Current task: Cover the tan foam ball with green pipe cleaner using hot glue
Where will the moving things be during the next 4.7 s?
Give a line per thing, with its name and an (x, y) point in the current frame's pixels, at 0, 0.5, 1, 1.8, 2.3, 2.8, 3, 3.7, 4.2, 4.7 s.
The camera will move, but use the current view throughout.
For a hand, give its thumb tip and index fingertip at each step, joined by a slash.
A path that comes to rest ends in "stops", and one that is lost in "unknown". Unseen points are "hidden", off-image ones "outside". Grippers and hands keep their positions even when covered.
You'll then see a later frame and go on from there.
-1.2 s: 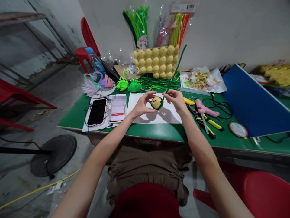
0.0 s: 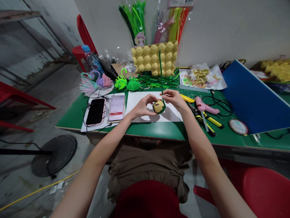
tan foam ball partly wrapped in green: (159, 107) (159, 109) (160, 110) (161, 111) (161, 111) (154, 96) (153, 96) (152, 96) (154, 96) (154, 96)
dark green pipe cleaner: (161, 76) (161, 80) (160, 81) (157, 96) (155, 96) (161, 91) (159, 93) stops
left hand: (158, 116)/(157, 102) (158, 117)/(158, 104) (158, 117)/(162, 105) (158, 116)/(167, 103) (159, 117)/(167, 105) (156, 105)/(153, 90) (155, 102)/(150, 89) (154, 100)/(150, 89) (154, 101)/(152, 90) (153, 101)/(153, 90)
right hand: (160, 98)/(162, 96) (159, 101)/(162, 99) (160, 103)/(162, 101) (161, 104)/(161, 101) (161, 103)/(161, 102) (162, 91)/(162, 92) (158, 94)/(159, 95) (156, 96)/(158, 95) (158, 97)/(159, 96) (159, 97)/(160, 97)

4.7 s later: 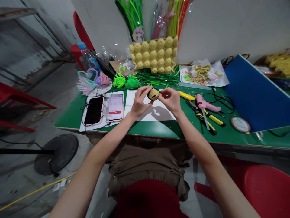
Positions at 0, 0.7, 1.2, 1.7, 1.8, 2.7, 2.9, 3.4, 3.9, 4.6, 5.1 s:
dark green pipe cleaner: (160, 93) (158, 90) (158, 89) (159, 92) (159, 91) (139, 85) (139, 85) (139, 85) (142, 92) (173, 85) (180, 86)
left hand: (153, 99)/(152, 88) (153, 99)/(147, 86) (154, 99)/(147, 86) (155, 101)/(156, 90) (154, 102)/(154, 88) (151, 91)/(140, 92) (151, 90)/(149, 93) (152, 92)/(152, 92) (158, 103)/(149, 91) (157, 102)/(150, 93) (155, 97)/(148, 90)
right hand: (158, 95)/(159, 95) (158, 90)/(159, 93) (158, 90)/(158, 91) (151, 99)/(155, 92) (151, 99)/(156, 91) (149, 100)/(153, 90) (150, 101)/(153, 90) (149, 101)/(152, 90) (152, 98)/(151, 96) (154, 94)/(157, 95) (156, 91)/(160, 93)

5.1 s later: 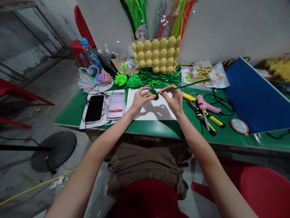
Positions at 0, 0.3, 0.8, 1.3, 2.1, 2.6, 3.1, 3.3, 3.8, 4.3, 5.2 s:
tan foam ball partly wrapped in green: (153, 94) (154, 94) (153, 95) (152, 93) (156, 97) (156, 97) (155, 96) (155, 96) (156, 96) (156, 97) (158, 100)
dark green pipe cleaner: (182, 86) (182, 87) (182, 88) (173, 107) (177, 115) (175, 115) (178, 112) (177, 112) (178, 113) (178, 114) (176, 120)
pink hot glue gun: (204, 105) (204, 105) (204, 105) (204, 105) (203, 104) (219, 92) (189, 95) (187, 97) stops
left hand: (156, 96)/(150, 90) (156, 97)/(151, 88) (157, 98)/(151, 89) (156, 99)/(149, 86) (159, 107)/(155, 87) (158, 105)/(157, 91) (158, 104)/(155, 90) (158, 104)/(156, 90) (159, 104)/(156, 90) (159, 106)/(157, 91) (159, 108)/(159, 93)
right hand: (158, 90)/(161, 92) (158, 90)/(161, 92) (158, 92)/(161, 93) (160, 99)/(158, 100) (208, 110)/(206, 106) (209, 99)/(210, 102) (187, 102)/(180, 103) (185, 105)/(178, 103) (181, 107)/(179, 108) (180, 107)/(181, 109) (181, 105)/(177, 103)

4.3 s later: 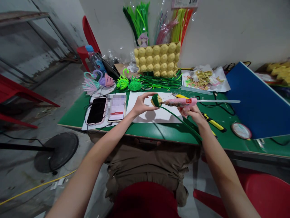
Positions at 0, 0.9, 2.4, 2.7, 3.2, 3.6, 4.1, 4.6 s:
tan foam ball partly wrapped in green: (156, 101) (158, 103) (156, 101) (155, 99) (154, 99) (154, 99) (157, 104) (158, 107)
dark green pipe cleaner: (178, 117) (176, 123) (174, 119) (178, 111) (175, 102) (181, 94) (181, 89) (176, 89)
pink hot glue gun: (184, 103) (185, 101) hidden (204, 105) stops
left hand: (159, 109)/(157, 95) (159, 111)/(159, 97) (158, 109)/(158, 95) (157, 105)/(155, 94) (157, 104)/(154, 94) (156, 104)/(156, 96) (158, 111)/(159, 100) (159, 115)/(161, 104)
right hand: (179, 110)/(181, 112) (180, 109)/(177, 106) unknown

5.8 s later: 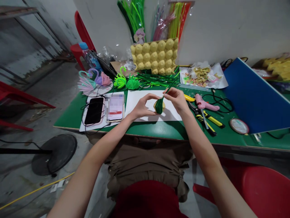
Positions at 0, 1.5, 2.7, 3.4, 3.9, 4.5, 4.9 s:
tan foam ball partly wrapped in green: (159, 106) (157, 101) (156, 101) (156, 100) (155, 99) stops
dark green pipe cleaner: (167, 90) (163, 92) (159, 95) (158, 95) stops
left hand: (160, 115)/(159, 100) (158, 113)/(154, 94) (158, 110)/(156, 97) (158, 109)/(155, 95) (159, 107)/(154, 95) (156, 103)/(154, 94) (156, 101)/(155, 95)
right hand: (161, 95)/(164, 95) (161, 95)/(162, 97) (160, 101)/(160, 101) (161, 99)/(160, 98) (159, 101)/(159, 99) (154, 100)/(157, 97) (155, 99)/(157, 99)

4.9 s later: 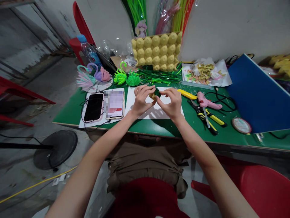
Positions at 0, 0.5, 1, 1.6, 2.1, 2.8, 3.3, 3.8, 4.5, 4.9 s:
dark green pipe cleaner: (157, 91) (158, 92) (157, 90) (158, 91) (157, 92) (158, 94) (158, 93) (158, 94) (157, 91) (157, 85)
left hand: (157, 98)/(156, 91) (159, 100)/(156, 92) (159, 104)/(154, 89) (159, 107)/(155, 91) (159, 106)/(156, 93) (159, 108)/(157, 94) (158, 106)/(155, 92) (158, 107)/(156, 93) (159, 105)/(155, 91) (158, 104)/(156, 90)
right hand: (156, 96)/(159, 96) (157, 97)/(158, 96) (161, 94)/(159, 93) (162, 94)/(160, 95) (161, 96)/(160, 97) (161, 97)/(159, 97) (161, 97)/(160, 92) (159, 100)/(159, 95) (162, 96)/(162, 90) (155, 101)/(155, 93)

